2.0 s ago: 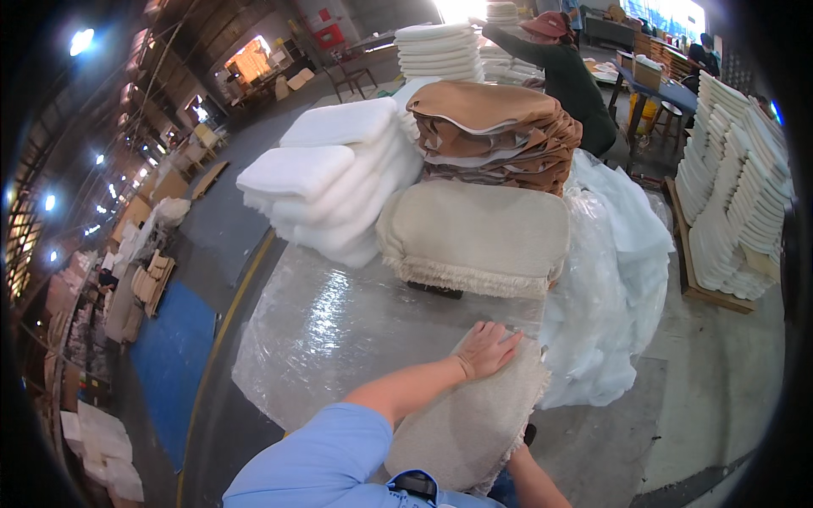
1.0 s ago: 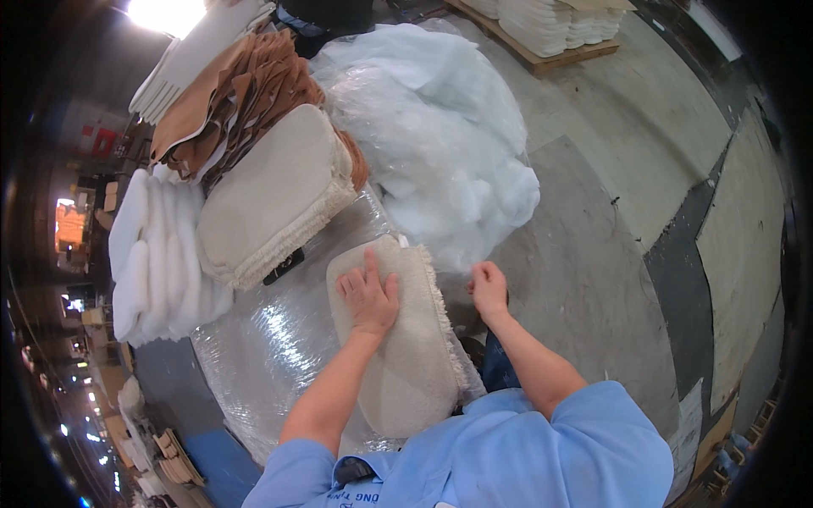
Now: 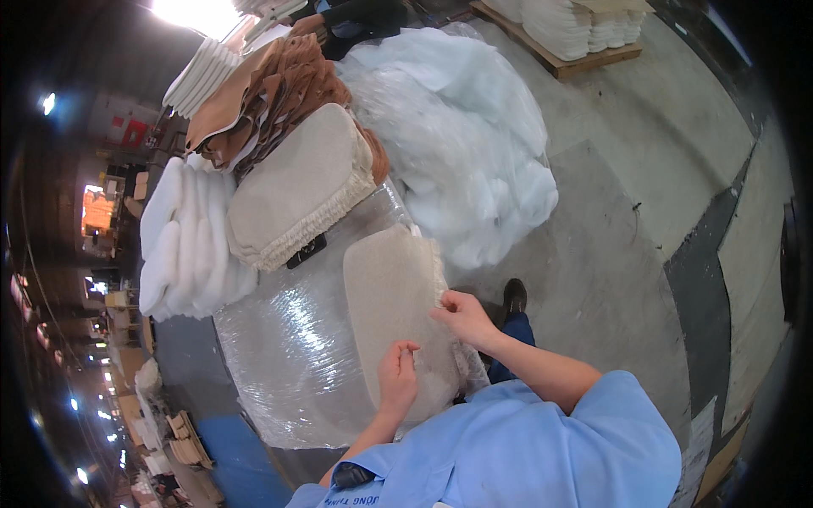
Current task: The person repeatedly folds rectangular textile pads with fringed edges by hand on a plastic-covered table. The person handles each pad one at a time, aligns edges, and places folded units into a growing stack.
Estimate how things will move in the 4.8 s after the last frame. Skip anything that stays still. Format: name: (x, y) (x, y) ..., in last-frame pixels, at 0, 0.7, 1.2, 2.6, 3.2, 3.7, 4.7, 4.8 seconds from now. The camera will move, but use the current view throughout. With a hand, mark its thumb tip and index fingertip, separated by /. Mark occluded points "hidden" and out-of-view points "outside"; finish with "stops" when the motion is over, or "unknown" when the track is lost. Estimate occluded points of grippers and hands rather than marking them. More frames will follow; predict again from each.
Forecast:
left hand: (411, 351)/(414, 350) (391, 324)/(401, 318) (371, 277)/(371, 284) (470, 335)/(461, 318) (413, 347)/(409, 355) (447, 340)/(430, 344) (372, 318)/(368, 328) (381, 314)/(375, 322)
right hand: (431, 313)/(442, 315) (433, 295)/(436, 278) (408, 266)/(406, 246) (465, 313)/(449, 331) (429, 325)/(436, 329) (424, 325)/(426, 330) (436, 366)/(413, 352) (449, 370)/(424, 357)

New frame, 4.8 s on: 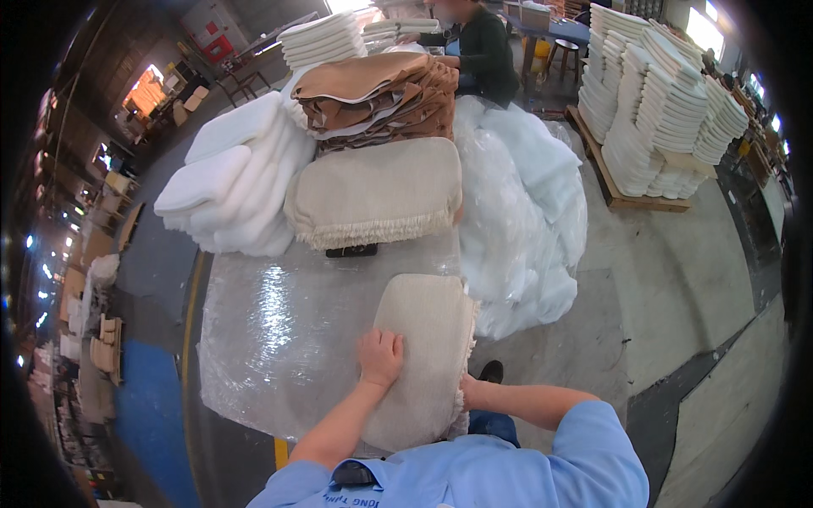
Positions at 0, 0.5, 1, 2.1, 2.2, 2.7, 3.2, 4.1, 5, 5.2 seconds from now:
beige fringed cushion cover with padding: (420, 361) (421, 357) (419, 361) (411, 331) stops
left hand: (401, 336)/(391, 341) (405, 337)/(398, 337) (406, 339)/(400, 337) (388, 316)/(389, 303) (386, 334)/(388, 315) (384, 343)/(388, 322) (400, 307)/(402, 289) (392, 312)/(392, 296) (389, 317)/(387, 297) (396, 328)/(391, 305)
right hand: (430, 411)/(412, 390) (430, 414)/(410, 394) (441, 427)/(418, 410) (397, 393)/(384, 371) (402, 398)/(389, 377) (414, 393)/(399, 372) (417, 398)/(402, 376) (415, 386)/(401, 362) stops

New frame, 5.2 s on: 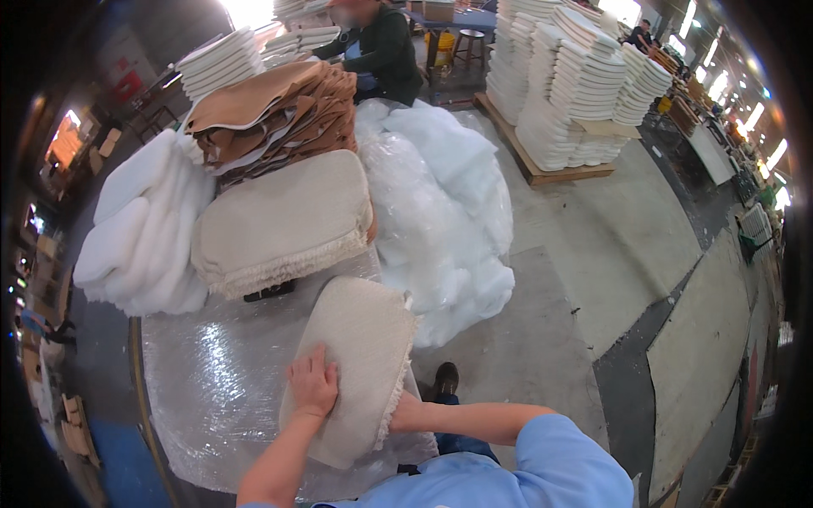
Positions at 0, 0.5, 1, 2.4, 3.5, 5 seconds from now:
beige fringed cushion cover with padding: (352, 368) (351, 370) (344, 376) (336, 375) (353, 370) (355, 373)
left hand: (334, 366)/(322, 344) (356, 389)/(348, 370) (382, 406)/(401, 404) (372, 430)/(363, 434) (308, 378)/(296, 370) (352, 396)/(343, 371)
right hand: (369, 424)/(347, 403) (430, 392)/(435, 359) (398, 455)/(384, 433) (373, 440)/(355, 426) (389, 435)/(364, 426) (385, 386)/(371, 360)

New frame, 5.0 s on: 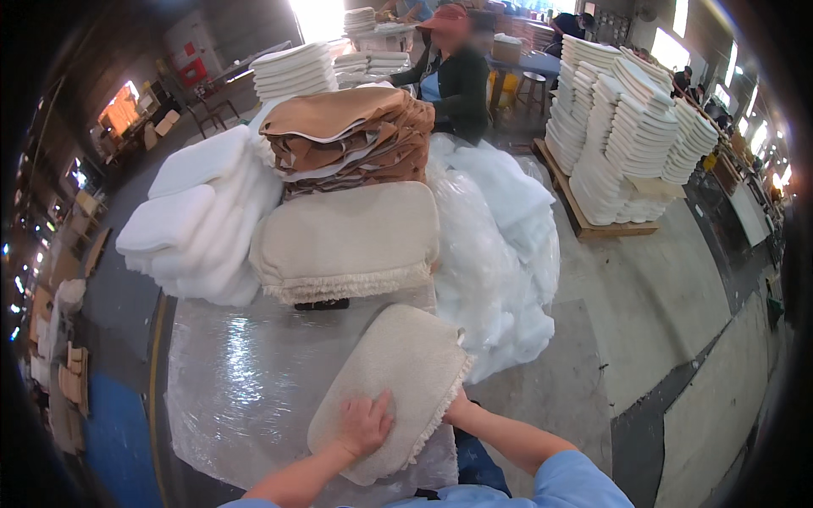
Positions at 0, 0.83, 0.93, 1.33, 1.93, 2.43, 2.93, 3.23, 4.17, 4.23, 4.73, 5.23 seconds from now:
left hand: (385, 412)/(382, 388) (391, 351)/(396, 325) (389, 350)/(394, 323) (391, 345)/(388, 318) (415, 367)/(411, 336) (337, 456)/(325, 446) (320, 441)/(327, 442) (328, 436)/(329, 440) (330, 502)/(331, 498) (341, 503)/(341, 501) outside/(326, 505) (303, 480)/(284, 478)
right hand: (417, 409)/(408, 382) (409, 416)/(403, 392) (407, 427)/(402, 406) (385, 387)/(399, 360) (456, 331)/(459, 314) (391, 346)/(390, 312) (371, 476)/(351, 442) (382, 410)/(364, 387) (358, 457)/(329, 434) (359, 459)/(331, 436) (361, 463)/(332, 440) (363, 400)/(336, 375)

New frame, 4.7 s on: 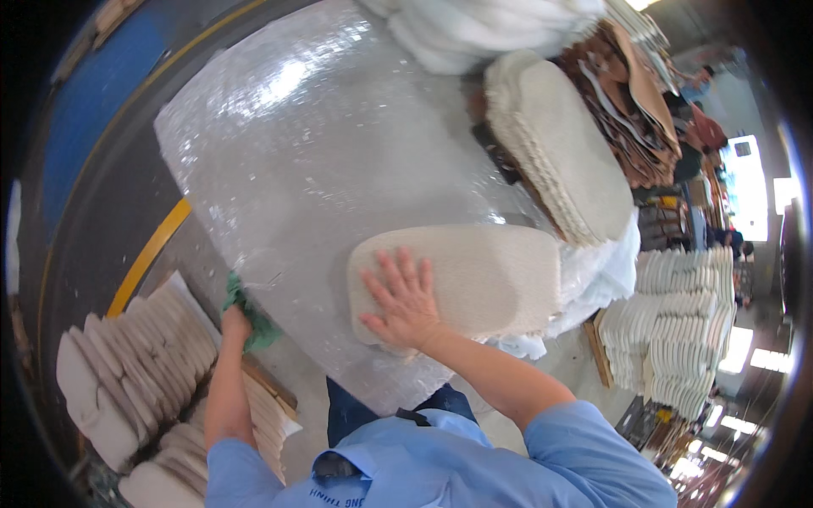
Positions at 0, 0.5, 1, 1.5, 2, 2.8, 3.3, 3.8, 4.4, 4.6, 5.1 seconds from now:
beige fringed cushion cover with padding: (455, 284) (455, 284) (455, 287) (459, 283) (461, 280) (440, 325) (434, 379) (390, 389) (395, 383) (399, 384) (403, 382)
left hand: (245, 313)/(242, 302) (286, 281)/(264, 259) (420, 289)/(398, 247) (413, 280)/(397, 241) (355, 261)/(324, 254) (287, 348)/(305, 337) (273, 390)/(298, 390) (248, 381)/(266, 372) (299, 396)/(299, 380) (372, 354)/(368, 316) (402, 346)/(382, 337)
right hand: (363, 318)/(364, 269) (448, 273)/(457, 229) (475, 279)/(475, 237) (443, 312)/(437, 264) (533, 239)/(528, 233) (533, 290)/(510, 290) (531, 356)/(514, 347) (493, 374)/(475, 358) (457, 338)/(462, 334) (466, 335)/(467, 329) (452, 337)/(455, 328)

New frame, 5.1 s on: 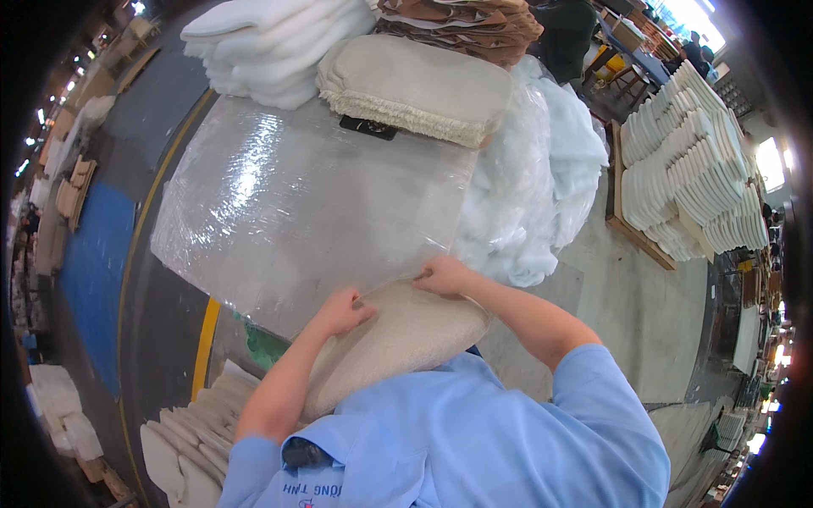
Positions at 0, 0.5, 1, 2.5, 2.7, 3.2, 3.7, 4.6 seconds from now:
beige fringed cushion cover with padding: (396, 340) (393, 336) (391, 334) (380, 333) (385, 328) (390, 310) (408, 221) (395, 212)
left hand: (373, 308)/(359, 310) (354, 310)/(344, 318) (346, 311)/(337, 313) (296, 338)/(304, 339) (295, 325)/(303, 327) (282, 279)/(288, 282) (267, 125)/(273, 126) (331, 137)/(334, 116)
right hand: (415, 280)/(421, 274) (407, 272)/(416, 271) (409, 266)/(415, 262) (444, 307)/(445, 287) (439, 301)/(439, 294) (426, 277)/(433, 268) (474, 295)/(471, 261) (440, 240)/(413, 212)

